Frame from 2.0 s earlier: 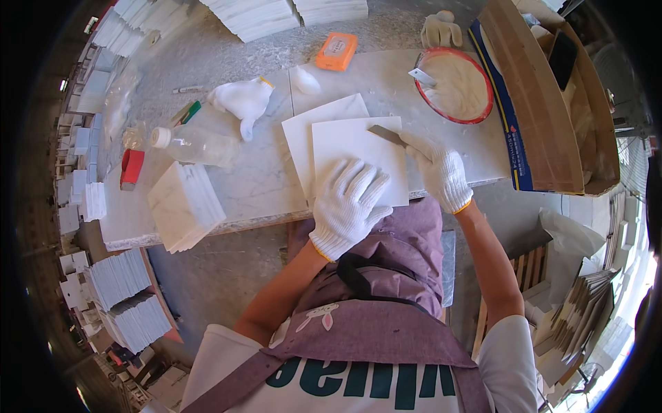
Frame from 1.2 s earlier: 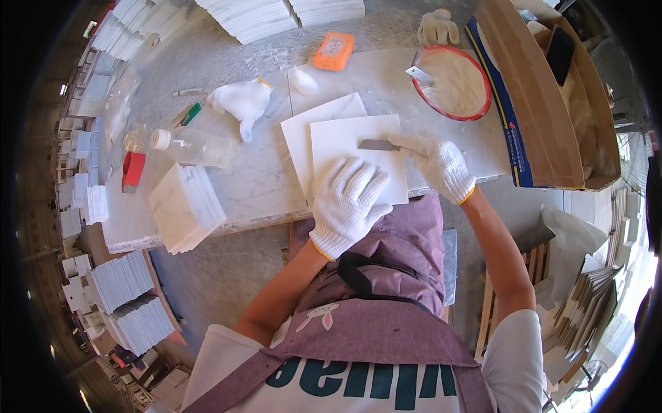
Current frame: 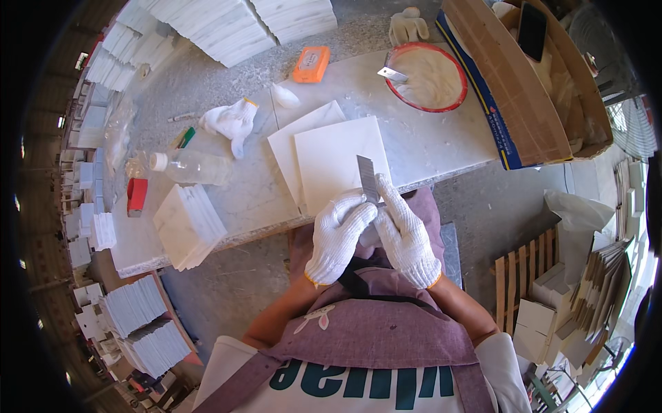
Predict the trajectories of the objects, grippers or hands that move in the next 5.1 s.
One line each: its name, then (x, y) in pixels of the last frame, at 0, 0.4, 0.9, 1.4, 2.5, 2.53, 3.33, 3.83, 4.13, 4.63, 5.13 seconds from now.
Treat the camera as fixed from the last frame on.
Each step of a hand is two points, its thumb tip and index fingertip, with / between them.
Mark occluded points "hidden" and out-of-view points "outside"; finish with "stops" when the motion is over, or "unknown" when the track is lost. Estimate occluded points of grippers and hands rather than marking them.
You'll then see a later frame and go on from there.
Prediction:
flat steel scraper blade: (368, 180) (350, 170) (355, 177) (366, 185) (373, 173) stops
steel blade with paste residue: (393, 74) (393, 74) (389, 121) (384, 170) (363, 182) (354, 185) (368, 175) (355, 183) (365, 178) (376, 166) (362, 177)
left hand: (368, 209)/(367, 197) (347, 198)/(351, 188) (349, 208)/(347, 194) (358, 200)/(358, 198) (356, 192)/(357, 192) stops
right hand: (376, 217)/(380, 181) (405, 115)/(410, 94) (396, 61)/(399, 59) (404, 181)/(409, 167) (378, 204)/(374, 179) (375, 207)/(371, 184) (385, 199)/(379, 178) (383, 202)/(373, 182) (383, 204)/(378, 181) (387, 195)/(383, 174) (386, 196)/(380, 177)

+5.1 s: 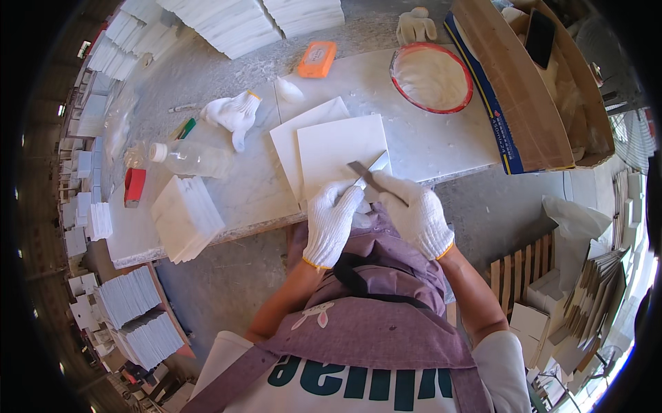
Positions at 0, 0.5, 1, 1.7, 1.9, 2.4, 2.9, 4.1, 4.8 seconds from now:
flat steel scraper blade: (373, 167) (374, 166) (371, 173) (373, 172) (374, 170) (375, 170) (381, 177) (424, 203) (468, 184)
steel blade with paste residue: (365, 174) (368, 175) (388, 159) (394, 146) (364, 185) (374, 172) (393, 153) (445, 100) (445, 100)
left hand: (358, 190)/(358, 188) (359, 188)/(359, 187) (356, 187)/(358, 190) (352, 195)/(358, 177) (351, 200)/(357, 183) (352, 199)/(358, 181) (355, 194)/(353, 181) (389, 219)/(391, 210) (399, 232)/(409, 205)
right hand: (389, 195)/(383, 176) (390, 193)/(382, 174) (398, 187)/(393, 166) (406, 178)/(402, 160) (391, 199)/(385, 181) (391, 193)/(387, 173) (408, 180)/(417, 152) (402, 218)/(393, 201) (450, 197)/(441, 180)

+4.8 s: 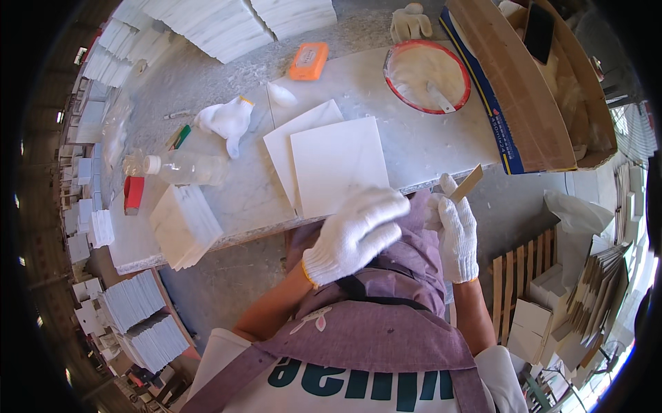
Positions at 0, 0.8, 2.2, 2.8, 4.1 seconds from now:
flat steel scraper blade: (465, 186) (361, 162) (466, 90) stops
orange sanding block: (308, 61) (308, 61) (308, 61) (308, 61) (322, 64)
left hand: (395, 237)/(404, 210) (352, 212)/(353, 186) (332, 180)/(334, 166) (336, 183)/(335, 169) (340, 158)/(341, 152)
right hand: (447, 200)/(438, 182) (384, 168)/(370, 147) (486, 97)/(477, 89) (365, 66)/(343, 44) (337, 79)/(330, 47)

